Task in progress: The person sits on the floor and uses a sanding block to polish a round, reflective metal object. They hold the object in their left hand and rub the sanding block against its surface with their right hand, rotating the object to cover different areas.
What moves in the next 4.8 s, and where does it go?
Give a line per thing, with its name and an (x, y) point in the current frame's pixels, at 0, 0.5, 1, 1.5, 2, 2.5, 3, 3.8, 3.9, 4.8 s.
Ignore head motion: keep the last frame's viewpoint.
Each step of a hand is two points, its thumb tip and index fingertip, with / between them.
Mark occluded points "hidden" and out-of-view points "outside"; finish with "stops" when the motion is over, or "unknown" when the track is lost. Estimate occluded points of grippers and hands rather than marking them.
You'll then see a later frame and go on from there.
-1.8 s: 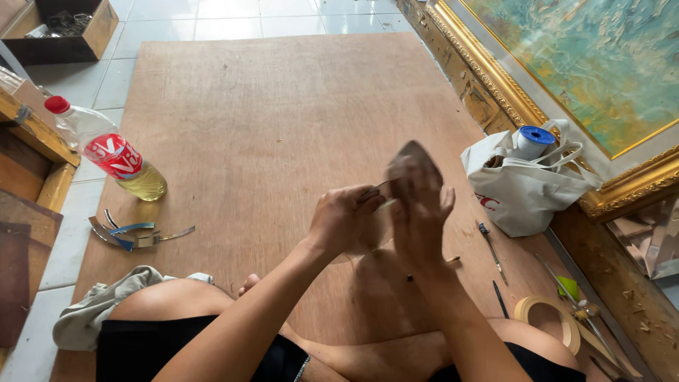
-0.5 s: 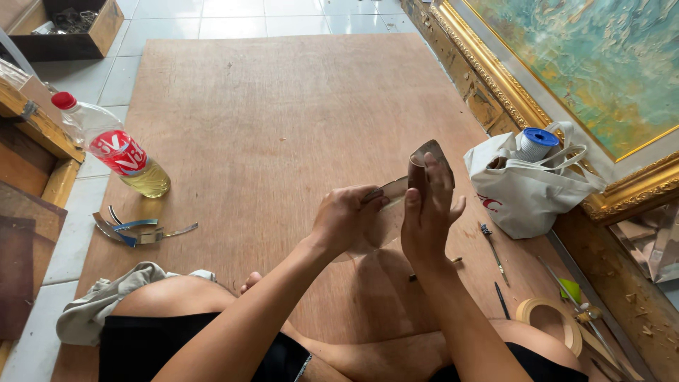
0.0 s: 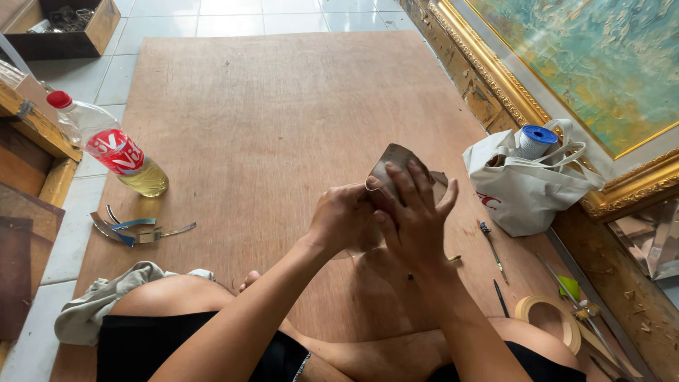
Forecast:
round reflective mirror disc: (373, 221) (388, 214) (389, 215) (375, 222) (389, 212) (390, 213) (370, 213) stops
folded brown sandpaper: (395, 170) (424, 159) (431, 165) (401, 167) (436, 164) (441, 161) (426, 169) (399, 166) (417, 164) (423, 167)
left hand: (373, 203)/(377, 198) (376, 198)/(378, 196) (380, 199)/(380, 195) (374, 199)/(378, 195) (379, 198)/(378, 196) (377, 204)/(377, 198) (361, 188)/(364, 187) (362, 193)/(372, 178) (360, 193)/(374, 179) (361, 194)/(374, 174)
right hand: (374, 213)/(371, 178) (418, 177)/(429, 156) (417, 186)/(428, 158) (378, 209)/(377, 175) (429, 180)/(444, 157) (426, 181)/(440, 154) (421, 181)/(431, 161) (380, 195)/(387, 165) (404, 184)/(421, 160) (414, 184)/(428, 161)

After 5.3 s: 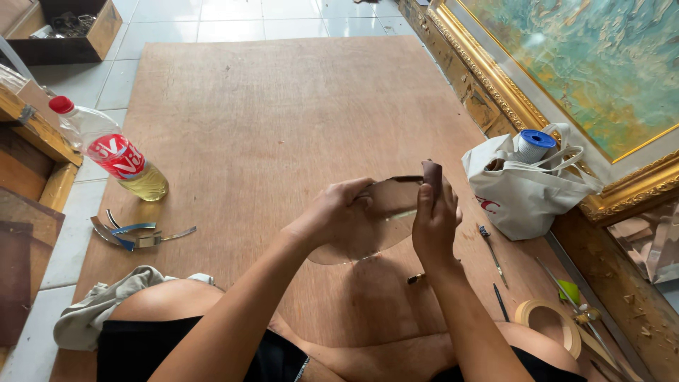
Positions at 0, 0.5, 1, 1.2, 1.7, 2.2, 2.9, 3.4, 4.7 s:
folded brown sandpaper: (432, 177) (431, 179) (422, 175) (424, 175) (433, 179) (419, 175) (433, 176) (402, 173) (426, 176)
left hand: (365, 203)/(378, 184) (367, 203)/(379, 194) (366, 200)/(369, 199) (368, 203)/(369, 203) (363, 202)/(368, 199) (370, 203)/(372, 202) stops
right hand: (425, 185)/(429, 161) (425, 190)/(432, 163) (411, 195)/(424, 166) (418, 192)/(426, 166) (430, 188)/(432, 177) (418, 184)/(423, 169) (436, 182)/(431, 187) (395, 193)/(400, 166) (424, 188)/(435, 169)

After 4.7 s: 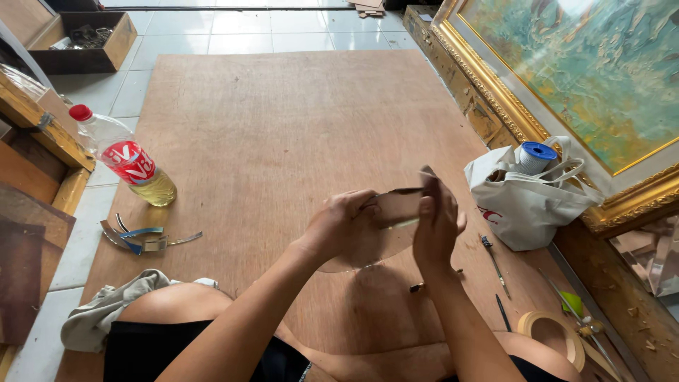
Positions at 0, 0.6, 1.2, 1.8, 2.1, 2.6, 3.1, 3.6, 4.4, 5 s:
round reflective mirror disc: (380, 230) (379, 229) (383, 229) (377, 226) (365, 233) (375, 232) (384, 228) (390, 229) (381, 234) (378, 235)
folded brown sandpaper: (430, 185) (439, 189) (428, 180) (442, 187) (396, 181) (411, 181) (442, 191) (450, 195) (406, 183) (408, 180)
right hand: (428, 197)/(439, 178) (436, 192)/(438, 176) (411, 204)/(419, 180) (442, 194)/(439, 188) (379, 211)/(383, 183) (398, 206)/(405, 178) (438, 199)/(447, 181) (448, 201)/(448, 195) (392, 208)/(398, 188) (398, 202)/(404, 178)

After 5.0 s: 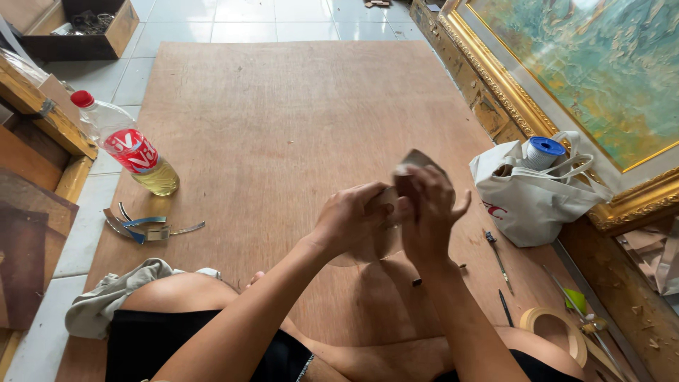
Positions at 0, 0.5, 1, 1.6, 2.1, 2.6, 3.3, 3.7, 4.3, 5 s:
round reflective mirror disc: (382, 229) (383, 227) (387, 227) (383, 228) (382, 227) (364, 212) (366, 225) (374, 212) (381, 217) (399, 223)
folded brown sandpaper: (414, 173) (412, 174) (426, 177) (410, 179) (418, 182) (425, 219) (436, 221) (441, 212) (451, 204) (460, 183)
left hand: (387, 212)/(391, 191) (391, 209)/(391, 190) (389, 211)/(394, 193) (390, 219)/(393, 195) (388, 219)/(391, 192) (333, 165)/(345, 187) (290, 162)/(337, 183) (310, 159)/(352, 178) (358, 182)/(370, 189) (387, 212)/(387, 193)
right hand: (403, 196)/(409, 171) (397, 199)/(400, 178) (412, 199)/(429, 176) (396, 201)/(399, 181) (406, 202)/(410, 179) (444, 209)/(434, 204) (446, 205)/(430, 211) (453, 202)/(434, 201) (457, 199)/(450, 199) (458, 186)/(453, 191)

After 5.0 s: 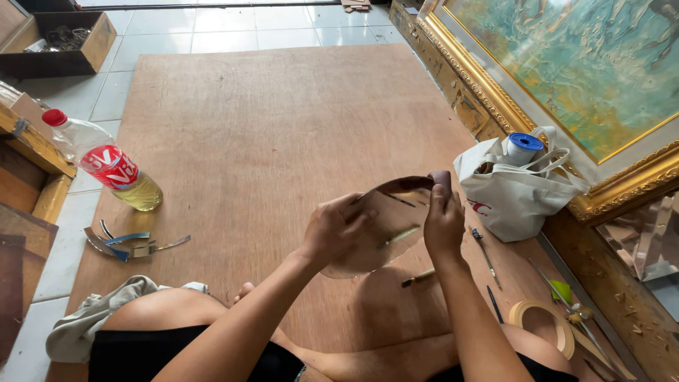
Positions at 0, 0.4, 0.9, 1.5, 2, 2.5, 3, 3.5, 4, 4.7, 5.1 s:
round reflective mirror disc: (383, 226) (374, 235) (384, 229) (373, 238) (383, 232) (394, 231) (397, 230) (397, 227) (389, 231) (362, 243) (383, 227)
folded brown sandpaper: (441, 183) (406, 177) (427, 174) (383, 183) (405, 178) (430, 174) (440, 179) (441, 179) (444, 182) (416, 188) (443, 181)
left hand: (370, 215)/(369, 196) (379, 225)/(375, 203) (382, 228)/(373, 201) (375, 233)/(370, 211) (390, 236)/(383, 209) (389, 234)/(382, 209) (390, 231)/(383, 211) (392, 235)/(384, 211) (371, 214)/(374, 209) (379, 214)/(379, 207) (372, 208)/(374, 201)
right hand: (439, 186)/(435, 191) (388, 201)/(396, 177) (414, 187)/(429, 166) (367, 213)/(368, 189) (395, 193)/(398, 172) (428, 186)/(433, 168) (445, 188)/(438, 170) (444, 187)/(438, 168) (448, 189)/(442, 188) (406, 205)/(415, 181) (444, 192)/(438, 181)

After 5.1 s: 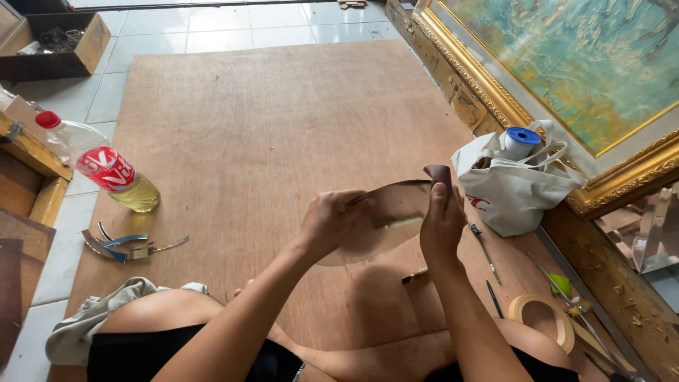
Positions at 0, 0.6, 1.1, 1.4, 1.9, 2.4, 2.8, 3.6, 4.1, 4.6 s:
folded brown sandpaper: (439, 176) (431, 176) (424, 176) (426, 174) (432, 176) (434, 176) (435, 174) (420, 171) (432, 176) (437, 176)
right hand: (440, 187)/(435, 177) (432, 184)/(423, 171) (421, 188)/(427, 173) (426, 187)/(428, 169) (433, 183)/(425, 167) (436, 184)/(433, 168) (439, 183)/(433, 185) (408, 191)/(417, 166) (432, 186)/(428, 168) (434, 184)/(432, 168)

